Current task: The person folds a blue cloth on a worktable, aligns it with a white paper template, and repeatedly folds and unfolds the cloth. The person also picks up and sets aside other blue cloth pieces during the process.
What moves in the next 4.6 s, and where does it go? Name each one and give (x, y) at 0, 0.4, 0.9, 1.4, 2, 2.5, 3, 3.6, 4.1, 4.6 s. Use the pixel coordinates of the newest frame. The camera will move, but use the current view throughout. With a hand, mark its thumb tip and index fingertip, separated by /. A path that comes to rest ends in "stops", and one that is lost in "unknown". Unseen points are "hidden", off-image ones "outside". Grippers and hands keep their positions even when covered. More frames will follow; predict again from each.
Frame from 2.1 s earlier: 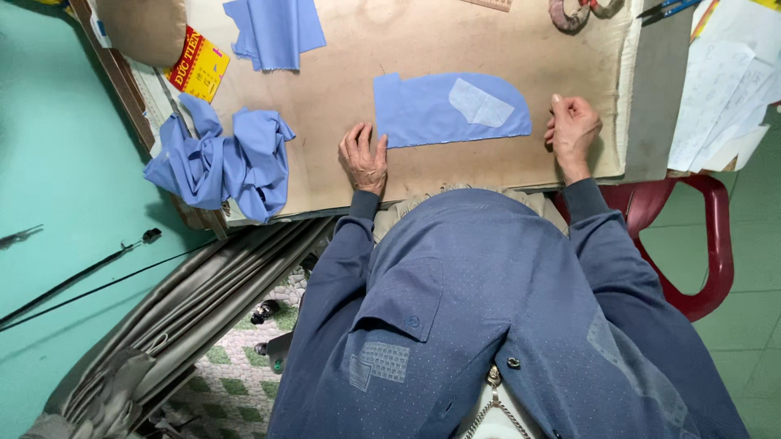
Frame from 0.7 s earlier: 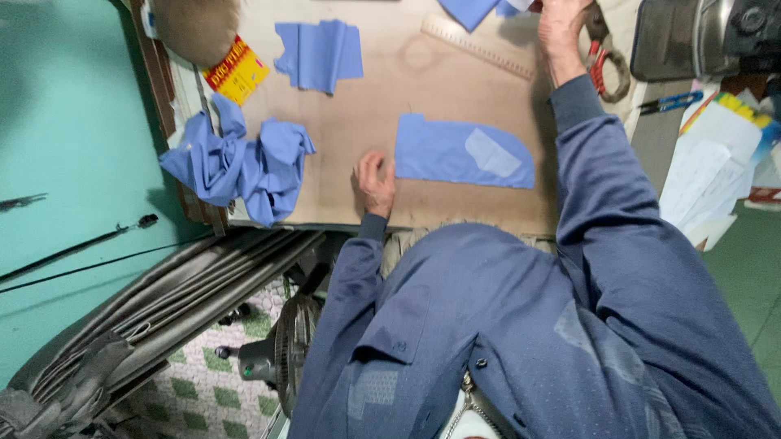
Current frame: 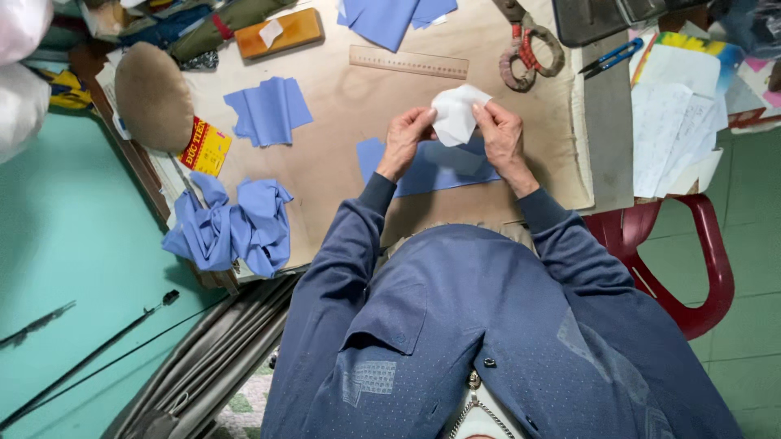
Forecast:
white paper template: (463, 110) (516, 102) (427, 210) (392, 192) (386, 176) (384, 174) stops
white paper template: (450, 119) (431, 5) hidden hidden hidden hidden hidden hidden hidden hidden
left hand: (442, 107)/(446, 107) (421, 2)/(430, 11) (428, 201)/(431, 202) (381, 182)/(383, 182) (378, 165)/(367, 171) (373, 163)/(362, 173) (352, 153)/(350, 155) (374, 164)/(353, 156) (366, 161)/(351, 156) (351, 154)/(351, 156)
right hand: (471, 107)/(465, 109) (518, 112)/(517, 110) (429, 208)/(428, 207) (405, 195)/(411, 199) (398, 179)/(409, 184) stops

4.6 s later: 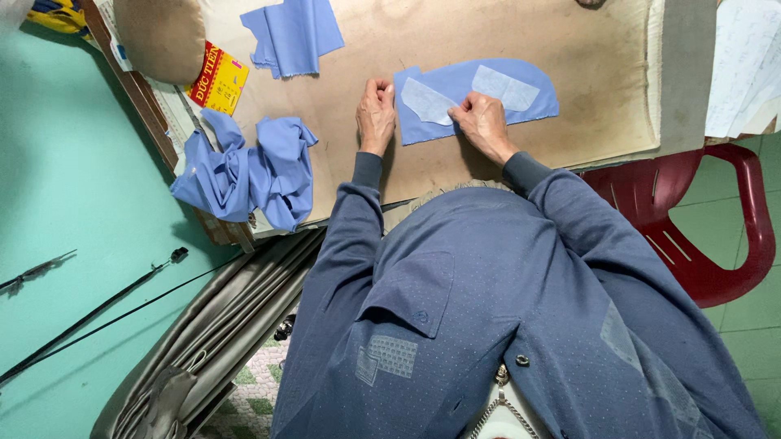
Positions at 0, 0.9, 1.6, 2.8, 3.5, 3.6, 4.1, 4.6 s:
left hand: (394, 80)/(392, 84) (405, 82)/(393, 84) (421, 89)/(396, 81) (508, 157)/(525, 108) (506, 158)/(520, 110) (506, 158)/(520, 110) (507, 148)/(515, 105) (437, 113)/(438, 101)
right hand: (447, 110)/(460, 119) (539, 98)/(539, 105) (551, 105)/(554, 105) (556, 118)/(560, 91) (561, 111)/(563, 89) (561, 112)/(562, 91) (571, 102)/(569, 91) (522, 97)/(529, 83)

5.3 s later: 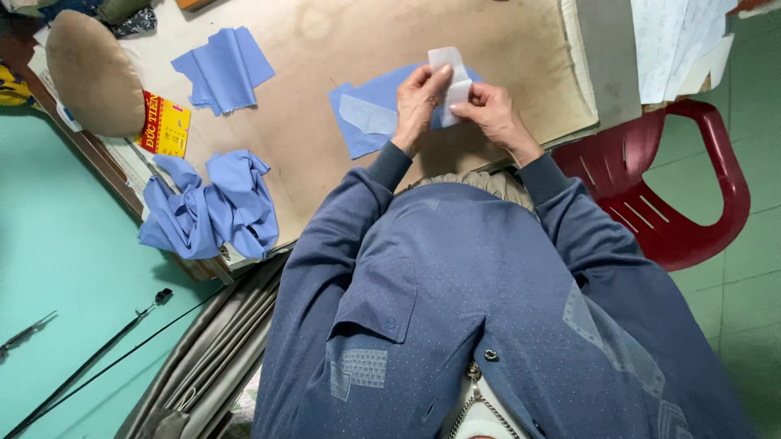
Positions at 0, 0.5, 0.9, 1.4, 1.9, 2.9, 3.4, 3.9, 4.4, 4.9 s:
white paper template: (450, 83) (440, 86) (438, 86) (436, 78) (429, 90) stops
left hand: (453, 64)/(454, 69) (426, 81)/(413, 92) (425, 83)/(410, 92) (425, 77)/(418, 80) (449, 94)/(435, 65) (417, 87)/(407, 94) (414, 88)/(401, 91) stops
right hand: (446, 107)/(446, 91) (451, 90)/(461, 95) (453, 92)/(463, 94) (450, 90)/(463, 89) (429, 97)/(432, 89) (447, 94)/(450, 100) (447, 98)/(455, 100) (449, 99)/(456, 101) (450, 100)/(456, 102) (450, 92)/(457, 94)

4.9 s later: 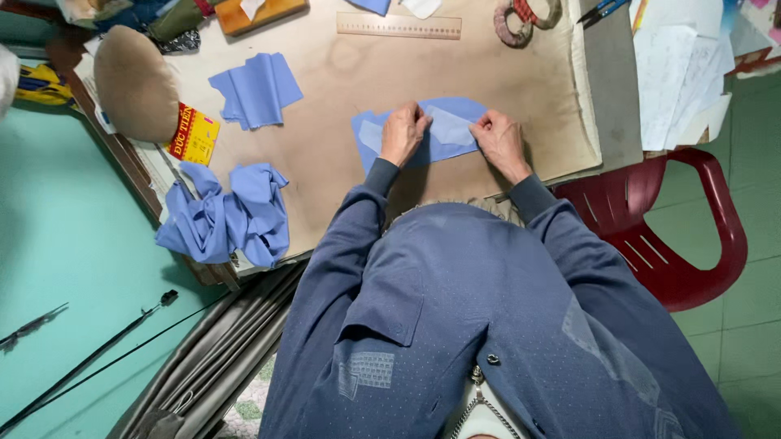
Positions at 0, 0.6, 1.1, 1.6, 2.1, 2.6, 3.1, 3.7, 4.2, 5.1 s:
curved blue cloth piece: (425, 134) (425, 134) (425, 134) (425, 134) (425, 134) (425, 134) (425, 134) (425, 134) (425, 134) (392, 136)
white paper template: (450, 127) (451, 124) (451, 124) (450, 124) (447, 121) (392, 143) (381, 143) (377, 139) (391, 59) outside
white paper template: (372, 135) (372, 135) (372, 135) (372, 135) (372, 135) (372, 135) (372, 148) (372, 142) (388, 61) outside
left hand: (436, 118)/(425, 119) (437, 117)/(425, 120) (436, 117)/(424, 121) (435, 117)/(421, 112) (363, 111)/(361, 112) (345, 137)/(377, 144) (367, 142)/(358, 129) (317, 140)/(314, 135) (252, 104)/(245, 96) (358, 144)/(351, 145)
right hand: (469, 129)/(475, 131) (469, 123)/(477, 125) (469, 123)/(477, 125) (468, 123)/(477, 126) (463, 128)/(477, 122) (385, 149)/(383, 134) (383, 158)/(390, 150) (373, 156)/(385, 143) (374, 52)/(391, 58) (387, 155)/(400, 149)

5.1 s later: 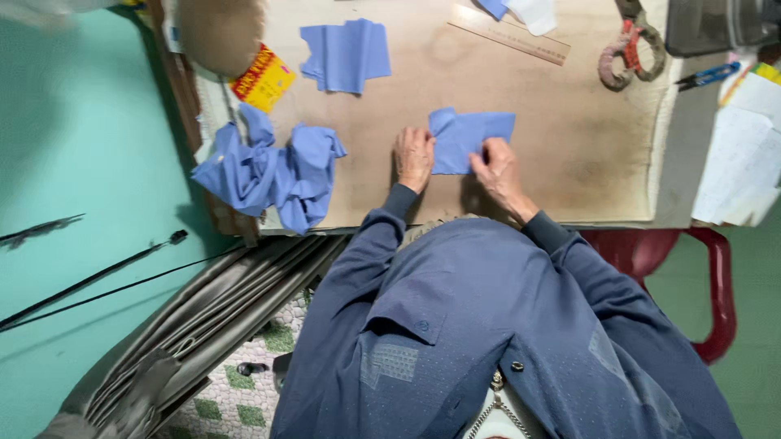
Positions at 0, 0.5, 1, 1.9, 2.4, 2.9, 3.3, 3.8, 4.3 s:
curved blue cloth piece: (470, 139) (443, 142) (299, 60) (236, 32) stops
long blue cloth piece: (342, 56) (342, 56) (342, 56) (371, 89) (468, 148) (495, 142) (495, 140) (502, 145) (518, 151)
left hand: (439, 137)/(431, 136) (437, 135)/(411, 125) (292, 58)/(288, 73) (388, 102)/(387, 100) (446, 155)/(436, 144) (452, 162)/(443, 160) (449, 161)/(441, 150) (468, 150)/(467, 143) (424, 149)/(424, 146)
right hand: (467, 156)/(480, 154) (439, 151)/(449, 152) (438, 159)/(444, 161) (450, 155)/(453, 159) (486, 147)/(491, 144) (546, 142)/(548, 141) (457, 159)/(458, 153) (468, 149)/(469, 147) (598, 154)/(595, 157)

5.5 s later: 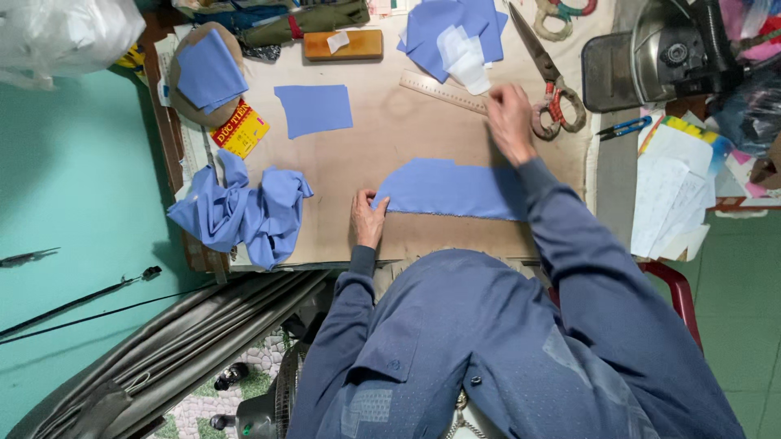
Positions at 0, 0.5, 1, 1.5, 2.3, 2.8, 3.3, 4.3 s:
white paper template: (466, 63) (457, 121) (449, 172) (442, 217) (440, 203) (418, 178) (417, 181) (414, 184)
left hand: (391, 198)/(376, 192) (388, 202)/(374, 194) (389, 201)/(373, 185) (439, 217)/(436, 212) (445, 219)/(444, 213) (405, 189)/(400, 199) (420, 187)/(423, 183) (405, 191)/(395, 201)

